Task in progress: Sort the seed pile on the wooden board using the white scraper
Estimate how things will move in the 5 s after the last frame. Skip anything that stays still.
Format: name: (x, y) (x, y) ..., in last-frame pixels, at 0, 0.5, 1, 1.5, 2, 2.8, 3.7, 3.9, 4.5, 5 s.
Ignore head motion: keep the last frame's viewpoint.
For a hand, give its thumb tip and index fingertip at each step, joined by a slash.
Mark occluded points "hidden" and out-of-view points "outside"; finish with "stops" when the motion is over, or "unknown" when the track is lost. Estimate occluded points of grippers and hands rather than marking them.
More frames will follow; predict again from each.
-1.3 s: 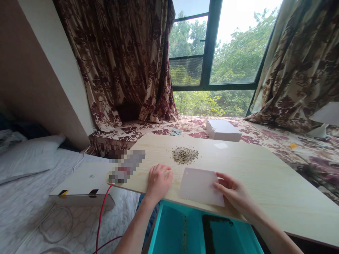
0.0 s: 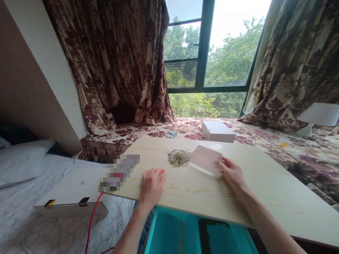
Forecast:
white plastic scraper: (206, 159) (204, 162) (202, 163) (204, 164) (203, 164) (202, 164) (201, 165) (201, 166) (201, 166) (203, 165)
right hand: (217, 160)/(216, 156) (214, 161)/(213, 157) (213, 161)/(212, 158) (215, 163)/(213, 158) (214, 162)/(212, 158) (214, 163)/(212, 158) (212, 163)/(209, 159) (212, 164)/(210, 159) (212, 164)/(210, 160) (214, 163)/(213, 159)

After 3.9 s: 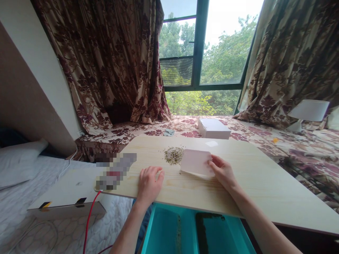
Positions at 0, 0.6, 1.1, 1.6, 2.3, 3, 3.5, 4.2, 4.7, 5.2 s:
white plastic scraper: (197, 162) (196, 162) (199, 161) (197, 160) (198, 161) (182, 162) (203, 197) (196, 157) (196, 159) (197, 160)
right hand: (207, 160)/(205, 155) (207, 160)/(205, 156) (209, 159)/(208, 155) (207, 158)/(206, 155) (209, 160)/(207, 156) (191, 159)/(189, 157) (205, 177)/(200, 175) (205, 157)/(204, 154) (206, 159)/(204, 155) (207, 159)/(205, 155)

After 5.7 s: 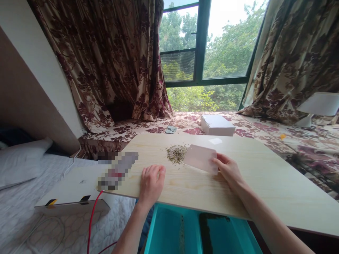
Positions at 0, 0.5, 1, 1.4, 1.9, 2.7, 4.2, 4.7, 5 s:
white plastic scraper: (201, 158) (201, 160) (201, 161) (201, 163) (198, 163) (198, 166) (189, 158) (182, 158) (186, 162)
left hand: (163, 169)/(166, 170) (163, 169)/(166, 169) (165, 171)/(167, 171) (165, 167)/(167, 167) (165, 169)/(167, 168) (164, 170)/(167, 168) (163, 170)/(166, 167) (158, 165)/(161, 163) (158, 165)/(162, 163)
right hand: (212, 158)/(209, 154) (212, 159)/(211, 154) (212, 158)/(212, 155) (211, 160)/(210, 157) (208, 159)/(208, 159) (208, 161)/(208, 161) (200, 156)/(199, 156) (192, 154)/(190, 154) (196, 156)/(194, 158)

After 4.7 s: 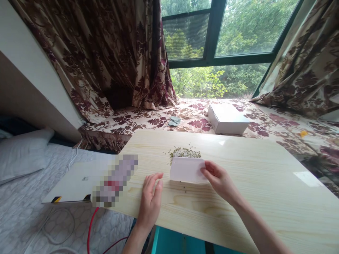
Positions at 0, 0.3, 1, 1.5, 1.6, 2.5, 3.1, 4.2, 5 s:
white plastic scraper: (189, 171) (193, 178) (164, 195) (188, 213) (196, 221) (233, 233) (216, 167) (214, 175) (215, 177)
left hand: (159, 180)/(164, 174) (160, 180)/(164, 175) (135, 177)/(140, 175) (148, 176)/(152, 174) (151, 175)/(155, 173) (168, 180)/(170, 177) (169, 185)/(172, 180) stops
right hand: (200, 168)/(198, 166) (206, 173)/(203, 172) (173, 177)/(171, 176) (195, 190)/(192, 190) (203, 196)/(199, 197) (250, 216)/(242, 212) (231, 168)/(229, 163) (228, 173)/(226, 168) (230, 177)/(228, 171)

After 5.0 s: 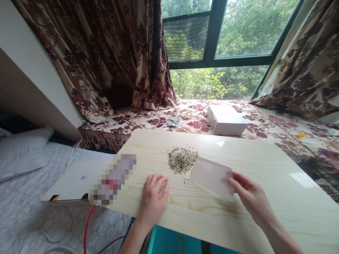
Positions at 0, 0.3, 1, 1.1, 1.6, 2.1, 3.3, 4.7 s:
white plastic scraper: (212, 177) (209, 178) (208, 177) (208, 178) (207, 177) (211, 179) (206, 177) (203, 203)
right hand: (226, 177)/(225, 172) (224, 176)/(222, 172) (223, 176)/(221, 172) (222, 177)/(220, 172) (221, 176)/(219, 171) (224, 180)/(224, 174) (221, 177)/(219, 172) (214, 186)/(213, 191)

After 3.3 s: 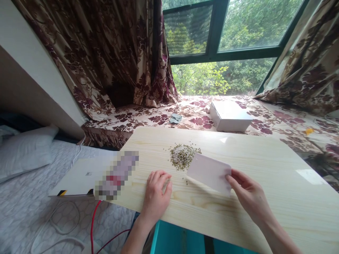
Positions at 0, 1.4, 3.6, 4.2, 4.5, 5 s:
white plastic scraper: (209, 174) (207, 199) hidden (224, 170) (220, 175) (215, 176)
right hand: (225, 174)/(222, 169) (217, 183)/(216, 187) unknown

